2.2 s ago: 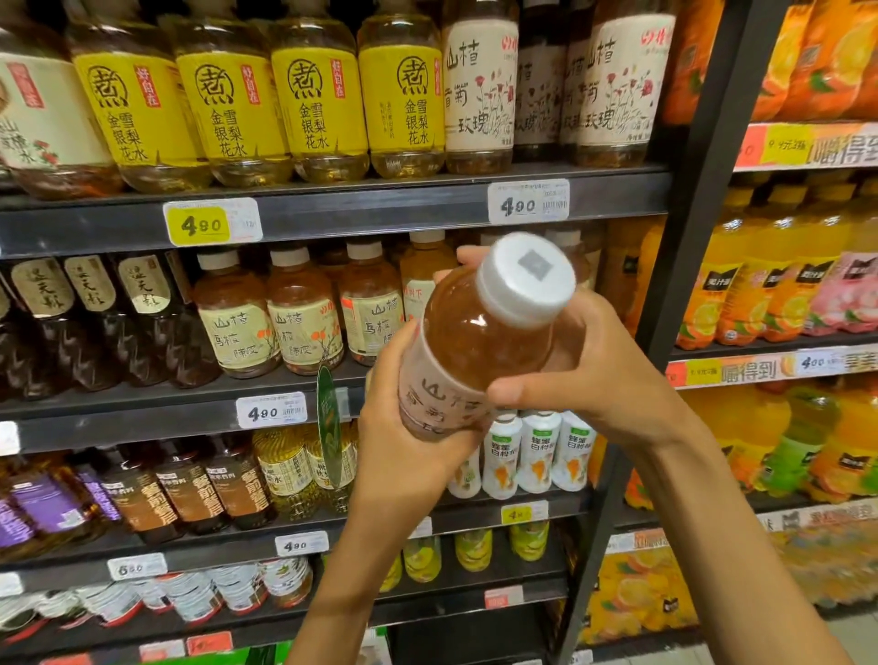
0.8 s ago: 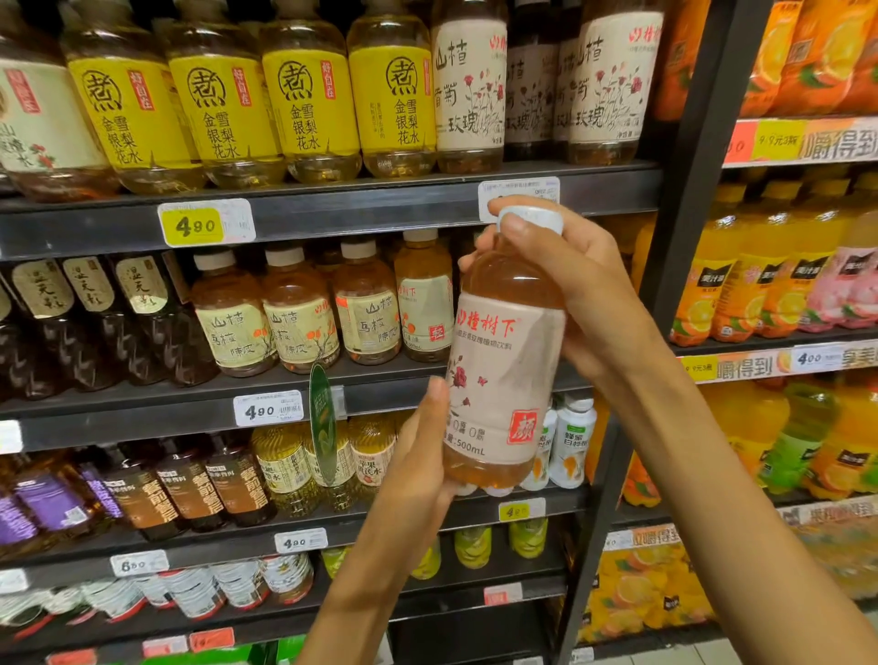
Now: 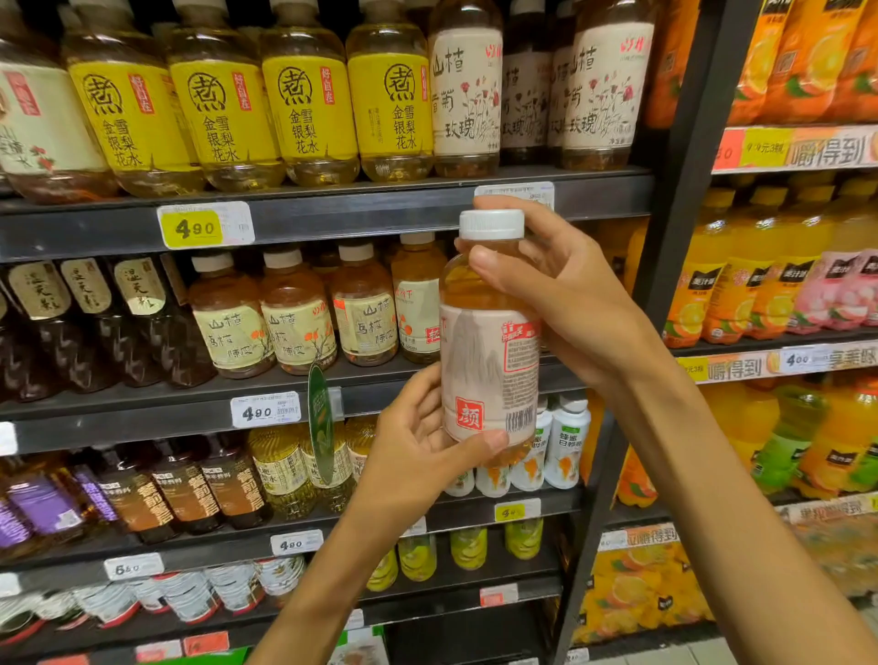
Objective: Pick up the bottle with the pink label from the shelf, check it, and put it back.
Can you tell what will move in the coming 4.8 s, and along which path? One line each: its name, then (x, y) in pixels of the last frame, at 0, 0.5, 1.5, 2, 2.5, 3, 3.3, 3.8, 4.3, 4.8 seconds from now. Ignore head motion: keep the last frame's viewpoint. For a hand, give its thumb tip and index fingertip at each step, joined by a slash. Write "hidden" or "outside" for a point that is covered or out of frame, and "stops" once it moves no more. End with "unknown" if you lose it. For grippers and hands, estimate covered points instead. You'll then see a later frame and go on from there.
pink-label tea bottle with white cap: (490, 343) (486, 324) (504, 341) (505, 338) (504, 368) (500, 331) (506, 314) (520, 262) (581, 134) (567, 65)
left hand: (502, 448)/(471, 363) (498, 399)/(481, 355) (487, 393)/(493, 357) (482, 366)/(505, 354) (467, 351)/(550, 376) (524, 438)/(498, 369) (524, 405)/(478, 313) (537, 327)/(492, 248) (580, 257)/(527, 143) (577, 141)/(516, 64)
right hand: (477, 252)/(473, 200) (467, 256)/(480, 204) (511, 232)/(474, 225) (506, 226)/(483, 227) (481, 273)/(461, 302) (492, 242)/(498, 178) (502, 291)/(504, 208) (516, 300)/(510, 170) (575, 68)/(593, 21) (550, 0)/outside

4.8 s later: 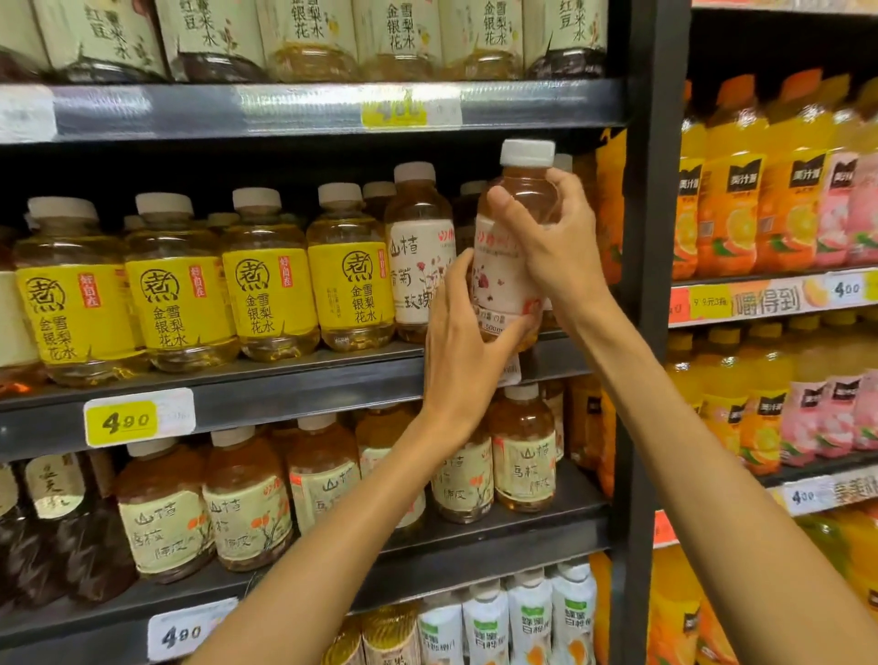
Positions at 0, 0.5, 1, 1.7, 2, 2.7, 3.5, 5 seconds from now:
pink-label tea bottle with white cap: (513, 254) (499, 253) (485, 249) stops
pink-label tea bottle with white cap: (554, 260) (554, 260) (554, 260) (559, 236) (572, 273) (544, 471) (527, 554) hidden
left hand: (533, 311)/(467, 246) (522, 298)/(459, 241) (510, 294)/(462, 246) (539, 326)/(498, 257) (598, 385)/(525, 288) (611, 620)/(539, 479) (459, 531)/(555, 538) unknown
right hand: (491, 202)/(525, 176) (502, 204)/(522, 176) (494, 216)/(514, 188) (536, 212)/(584, 165) (602, 207)/(596, 190) (519, 312)/(501, 321) (521, 345)/(470, 362) unknown

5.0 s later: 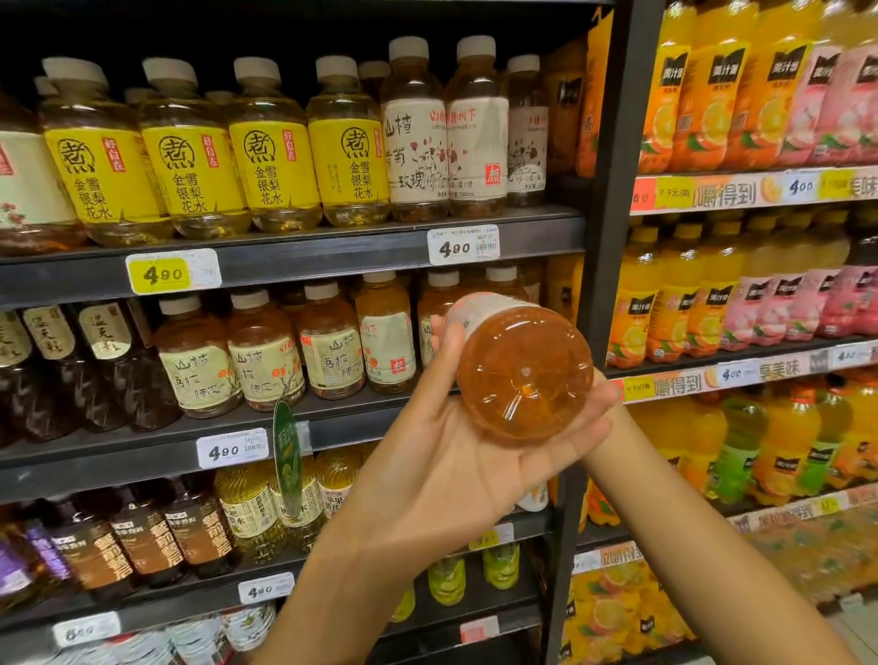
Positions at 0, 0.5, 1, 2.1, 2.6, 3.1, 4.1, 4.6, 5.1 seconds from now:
pink-label tea bottle with white cap: hidden (499, 358) (498, 358) (484, 313) (495, 331) (497, 341) (486, 359) (482, 345) (477, 373)

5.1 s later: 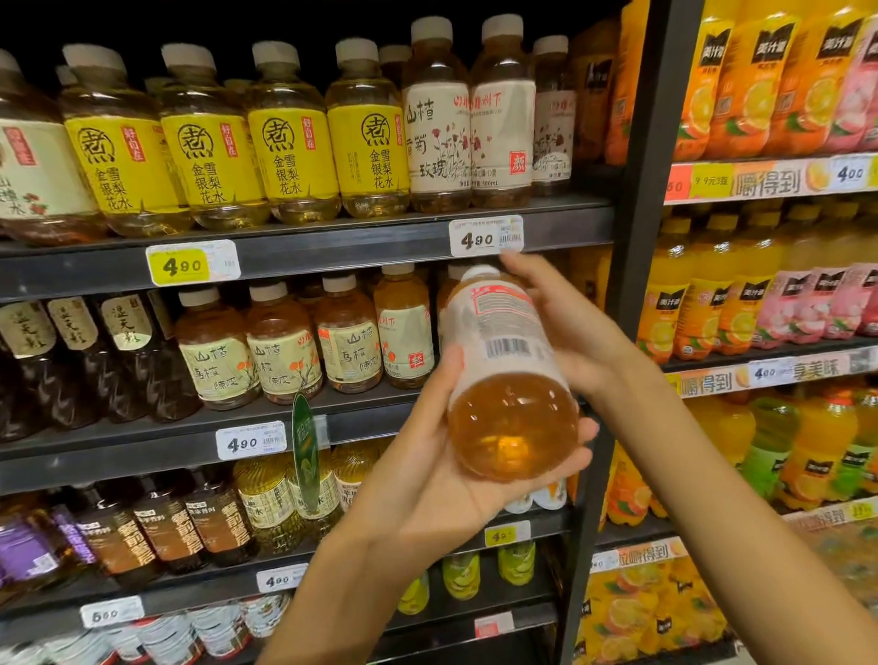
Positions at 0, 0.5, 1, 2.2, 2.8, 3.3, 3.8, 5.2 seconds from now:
pink-label tea bottle with white cap: (503, 370) (486, 367) (473, 342) (497, 333) (498, 341) (520, 307) (559, 131) (571, 116)
left hand: (480, 348)/(554, 359) (480, 399)/(503, 385) (500, 428)/(459, 331) (472, 353)/(496, 332) (494, 367)/(508, 353) (491, 307)/(524, 322) (540, 165)/(546, 161) (556, 191)/(552, 151)
right hand: (490, 256)/(462, 287) (484, 266)/(465, 274) (458, 351)/(452, 254) (513, 218)/(484, 224) (492, 214)/(466, 250) (519, 175)/(498, 190) outside (571, 76)/(582, 28)

